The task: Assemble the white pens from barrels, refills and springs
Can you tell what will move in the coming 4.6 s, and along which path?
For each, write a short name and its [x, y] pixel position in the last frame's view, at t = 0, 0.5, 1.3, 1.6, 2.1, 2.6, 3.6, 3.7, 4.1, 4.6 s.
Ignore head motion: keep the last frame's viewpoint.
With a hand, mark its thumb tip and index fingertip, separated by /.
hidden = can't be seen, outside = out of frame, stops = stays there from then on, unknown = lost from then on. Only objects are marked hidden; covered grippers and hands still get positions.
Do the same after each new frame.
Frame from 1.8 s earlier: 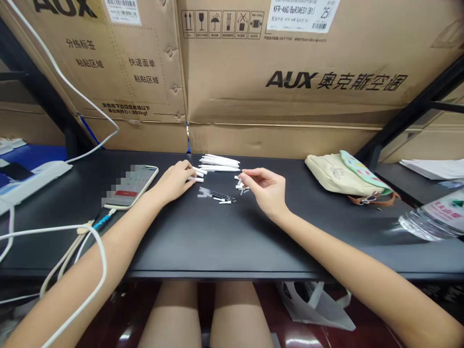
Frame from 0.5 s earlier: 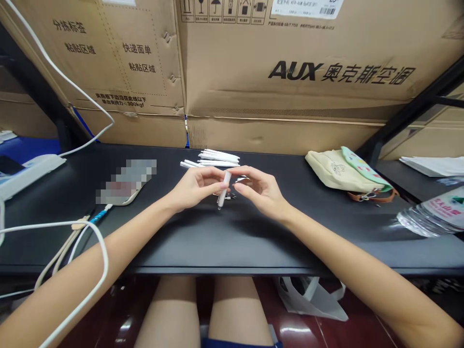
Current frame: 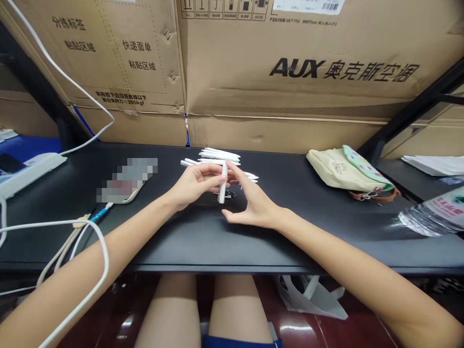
white pen barrel: [223, 183] [224, 183] [224, 183] [223, 182] [211, 176] [208, 177] [221, 193] [221, 192] [218, 188] [217, 188]
black pen refill: [220, 191] [220, 191] [220, 191] [220, 191] [220, 191] [217, 191] [245, 165] [237, 176] [229, 160] [229, 161]
left hand: [230, 181]/[230, 176] [230, 180]/[229, 176] [230, 180]/[229, 176] [228, 178]/[227, 172] [218, 169]/[214, 165] [217, 169]/[212, 166] [232, 192]/[233, 184] [232, 193]/[233, 185] [227, 184]/[223, 176] [228, 185]/[225, 176]
right hand: [225, 210]/[222, 162] [225, 209]/[224, 160] [225, 209]/[224, 161] [227, 205]/[228, 158] [226, 187]/[226, 191] [221, 187]/[222, 190] [247, 156]/[242, 167] [238, 166]/[233, 175] [246, 186]/[240, 186] [238, 185]/[241, 193]

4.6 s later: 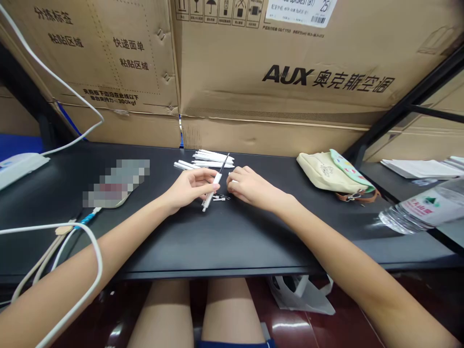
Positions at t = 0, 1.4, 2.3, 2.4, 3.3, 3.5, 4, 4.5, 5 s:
white pen barrel: [212, 191] [216, 205] [214, 205] [214, 205] [214, 209] [214, 209] [214, 199] [219, 187] [220, 187]
black pen refill: [224, 164] [229, 181] [227, 178] [227, 178] [228, 185] [229, 185] hidden hidden hidden
white tapered pen tip section: hidden [239, 177] [239, 177] [238, 175] [243, 162] [243, 163] [234, 171] [239, 177] [238, 179]
left hand: [222, 188]/[219, 179] [226, 201]/[230, 184] [225, 200]/[228, 183] [225, 199]/[228, 183] [226, 204]/[230, 189] [226, 204]/[231, 190] [225, 196]/[226, 186] [223, 193]/[225, 185] [223, 191]/[226, 186]
right hand: [232, 188]/[235, 196] [237, 167]/[238, 165] [238, 173]/[240, 173] [238, 171]/[239, 173] [240, 156]/[242, 166] [238, 159]/[242, 167] [230, 174]/[229, 174] [239, 181]/[236, 176] [238, 175]/[241, 184]

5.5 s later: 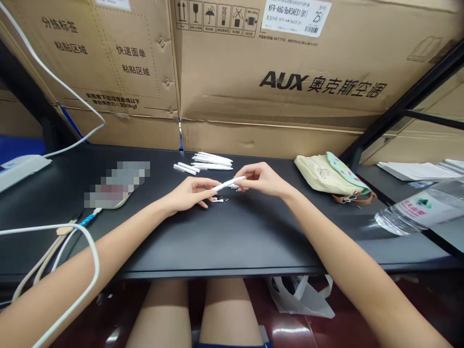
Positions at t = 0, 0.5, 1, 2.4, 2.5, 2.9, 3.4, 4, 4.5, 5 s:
white pen barrel: [218, 188] [219, 188] [219, 189] [219, 188] [219, 189] [219, 191] [219, 188] [219, 188] [206, 168] [201, 171]
white tapered pen tip section: [236, 180] [234, 181] [236, 181] [236, 181] [235, 183] [234, 184] [236, 181] [235, 181] [225, 171] [217, 181]
left hand: [221, 193]/[223, 188] [222, 194]/[224, 189] [222, 194]/[224, 189] [223, 195]/[225, 190] [223, 195]/[225, 191] [222, 196]/[225, 191] [222, 195]/[225, 190] [221, 194]/[224, 190] [203, 167]/[198, 161] [193, 162]/[189, 160]
right hand: [233, 185]/[234, 185] [234, 180]/[237, 187] [235, 186]/[237, 186] [237, 185]/[237, 184] [237, 185]/[239, 187] [236, 180]/[242, 190] [236, 185]/[235, 185] [235, 184]/[234, 185] [231, 175]/[233, 178] [221, 187]/[218, 188]

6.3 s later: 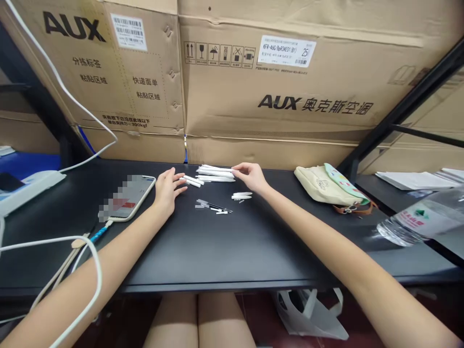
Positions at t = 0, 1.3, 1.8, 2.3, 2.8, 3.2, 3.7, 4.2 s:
translucent pen push button: [201, 204] [209, 203] [215, 197] [218, 201] [219, 202] stops
left hand: [175, 169]/[175, 171] [213, 207]/[208, 209] [218, 196]/[214, 194] [219, 202]/[213, 200] [225, 206]/[221, 206] stops
right hand: [232, 172]/[232, 172] [229, 205]/[230, 207] [229, 203]/[228, 200] [229, 202]/[227, 199] [230, 199]/[229, 197] [229, 202]/[223, 200] stops

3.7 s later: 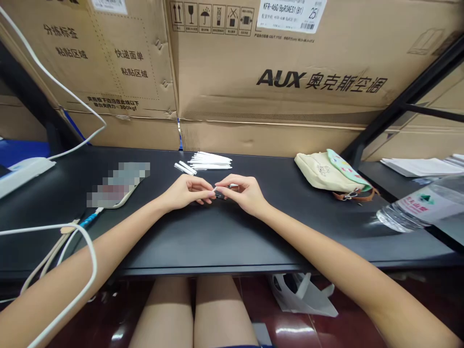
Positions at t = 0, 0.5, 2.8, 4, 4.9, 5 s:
small white pen plunger: [216, 189] [215, 189] [211, 176] [215, 187] [228, 175] [232, 172]
translucent pen push button: [214, 191] [213, 192] [210, 181] [214, 191] [226, 180] [229, 178]
left hand: [217, 195]/[214, 196] [217, 195]/[214, 195] [212, 185]/[211, 185] [211, 189]/[216, 191] [192, 169]/[198, 159] [183, 170]/[190, 164]
right hand: [218, 190]/[215, 189] [217, 190]/[216, 189] [275, 313]/[271, 314] [215, 187]/[215, 187] [226, 174]/[227, 171] [232, 172]/[231, 169]

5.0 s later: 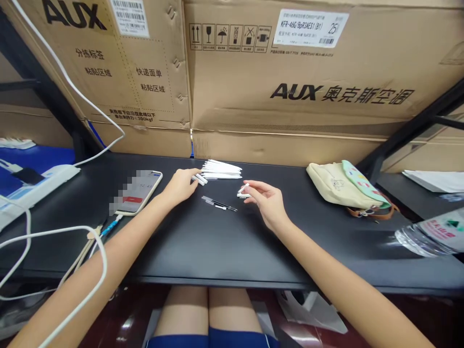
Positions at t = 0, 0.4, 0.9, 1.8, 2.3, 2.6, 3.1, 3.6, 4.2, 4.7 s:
small white pen plunger: [245, 188] [250, 185] [241, 175] hidden hidden hidden hidden hidden hidden hidden
translucent pen push button: [241, 191] [246, 188] [238, 180] hidden hidden hidden hidden hidden hidden hidden
white pen barrel: [198, 180] [208, 186] [228, 198] [228, 196] [228, 197] [228, 197] [228, 197] [228, 198] [227, 197] [219, 190]
left hand: [196, 181]/[203, 175] [192, 183]/[195, 186] [234, 198]/[235, 193] [232, 193]/[233, 183] [232, 195]/[233, 185] [232, 195]/[233, 185] [231, 195]/[233, 184] [231, 196]/[234, 184] [230, 194]/[232, 185] [224, 185]/[222, 177]
right hand: [245, 188]/[244, 184] [252, 184]/[251, 180] [242, 176]/[240, 173] [226, 218]/[225, 174] [226, 217]/[227, 174] [225, 219]/[228, 175] [225, 218]/[228, 176] [227, 218]/[227, 176] [227, 219]/[228, 175] [237, 203]/[229, 182]

